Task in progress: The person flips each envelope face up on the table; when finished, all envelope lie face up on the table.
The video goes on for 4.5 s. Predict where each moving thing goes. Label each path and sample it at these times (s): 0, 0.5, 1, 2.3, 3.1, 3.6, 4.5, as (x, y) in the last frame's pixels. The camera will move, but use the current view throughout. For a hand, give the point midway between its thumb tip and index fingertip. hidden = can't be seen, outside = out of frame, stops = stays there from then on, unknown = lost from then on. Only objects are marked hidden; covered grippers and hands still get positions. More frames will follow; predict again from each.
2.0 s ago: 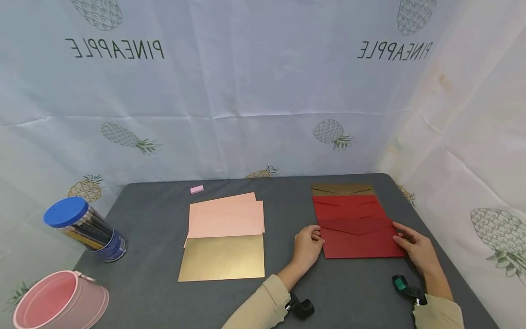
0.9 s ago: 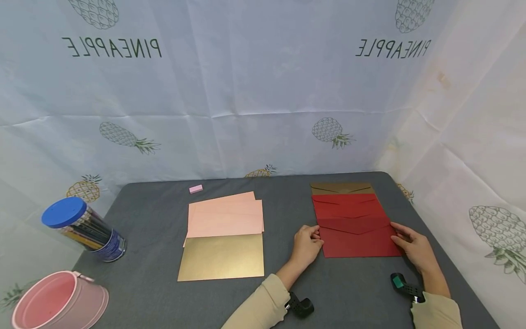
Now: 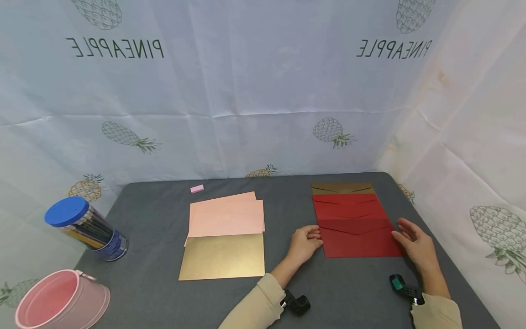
gold envelope: (223, 256) (223, 256) (223, 256) (225, 252) (227, 249) (250, 211) (277, 186)
left hand: (322, 237) (286, 235) (214, 237) (183, 243) (186, 242) (216, 214) (269, 206)
right hand: (399, 226) (346, 222) (281, 248) (265, 247) (266, 249) (288, 216) (266, 216)

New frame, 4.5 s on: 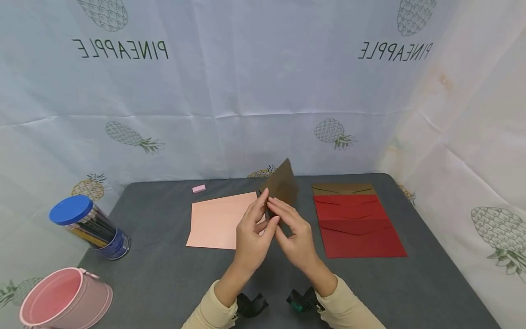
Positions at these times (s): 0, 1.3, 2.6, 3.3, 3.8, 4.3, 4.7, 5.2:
gold envelope: (280, 186) (283, 211) (297, 207) (286, 198) (282, 197) stops
left hand: (273, 206) (247, 208) (265, 200) (256, 193) (253, 194) (252, 191) stops
right hand: (270, 216) (321, 203) (329, 201) (313, 191) (310, 189) stops

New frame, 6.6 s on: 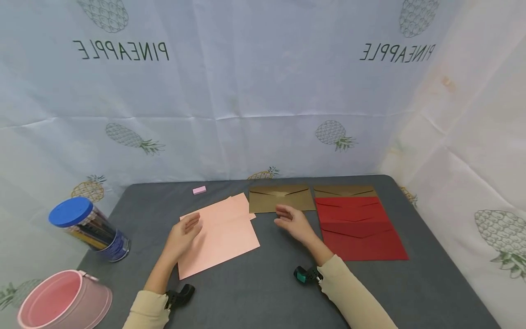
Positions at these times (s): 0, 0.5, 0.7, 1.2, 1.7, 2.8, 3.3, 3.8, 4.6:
pink envelope: (217, 242) (217, 242) (217, 242) (213, 245) (212, 246) (211, 246) (211, 246) (226, 227) (239, 203)
left hand: (198, 220) (170, 237) (164, 242) (169, 245) (168, 245) (171, 246) (170, 246) (183, 225) (248, 205)
right hand: (276, 214) (257, 230) (254, 233) (251, 237) (249, 237) (249, 234) (250, 233) (263, 217) (253, 214)

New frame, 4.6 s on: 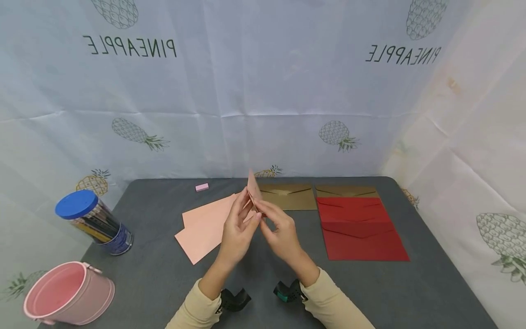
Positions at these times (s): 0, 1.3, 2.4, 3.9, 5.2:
pink envelope: (253, 193) (276, 211) (287, 209) stops
pink envelope: (209, 232) (209, 232) (209, 232) (209, 232) (219, 227)
left hand: (251, 202) (241, 209) (255, 203) (252, 205) (175, 237)
right hand: (256, 211) (310, 202) (317, 203) (312, 203) (242, 209)

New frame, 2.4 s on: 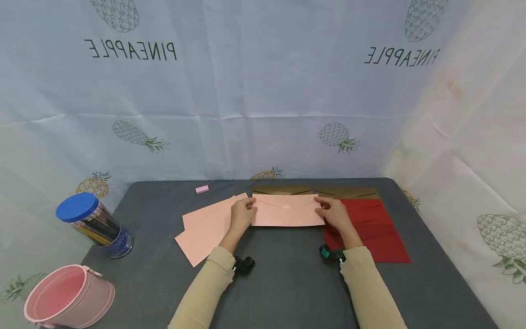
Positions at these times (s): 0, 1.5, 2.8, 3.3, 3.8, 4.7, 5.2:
pink envelope: (212, 232) (212, 232) (219, 230) (216, 230) (208, 231) (214, 230) (227, 237)
left hand: (255, 204) (252, 207) (176, 239) (171, 241) (163, 241) (170, 237) (182, 236)
right hand: (317, 205) (313, 204) (242, 210) (240, 209) (237, 209) (245, 207) (259, 215)

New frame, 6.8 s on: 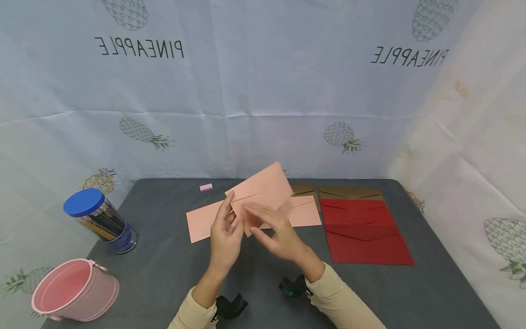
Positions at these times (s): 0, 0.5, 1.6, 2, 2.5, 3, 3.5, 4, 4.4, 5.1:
pink envelope: (260, 196) (276, 213) (286, 226) (287, 222) (287, 223) (287, 223) (288, 222) (281, 221) stops
pink envelope: (207, 220) (207, 220) (207, 220) (207, 220) (207, 220) (207, 220) (207, 220) (207, 220) (207, 220) (219, 207)
left hand: (238, 206) (243, 214) (250, 222) (251, 219) (251, 222) (252, 220) (254, 216) (212, 213) (183, 218) (183, 219)
right hand: (248, 219) (316, 200) (317, 219) (318, 214) (317, 216) (317, 218) (318, 218) (293, 211) (258, 202) (249, 192)

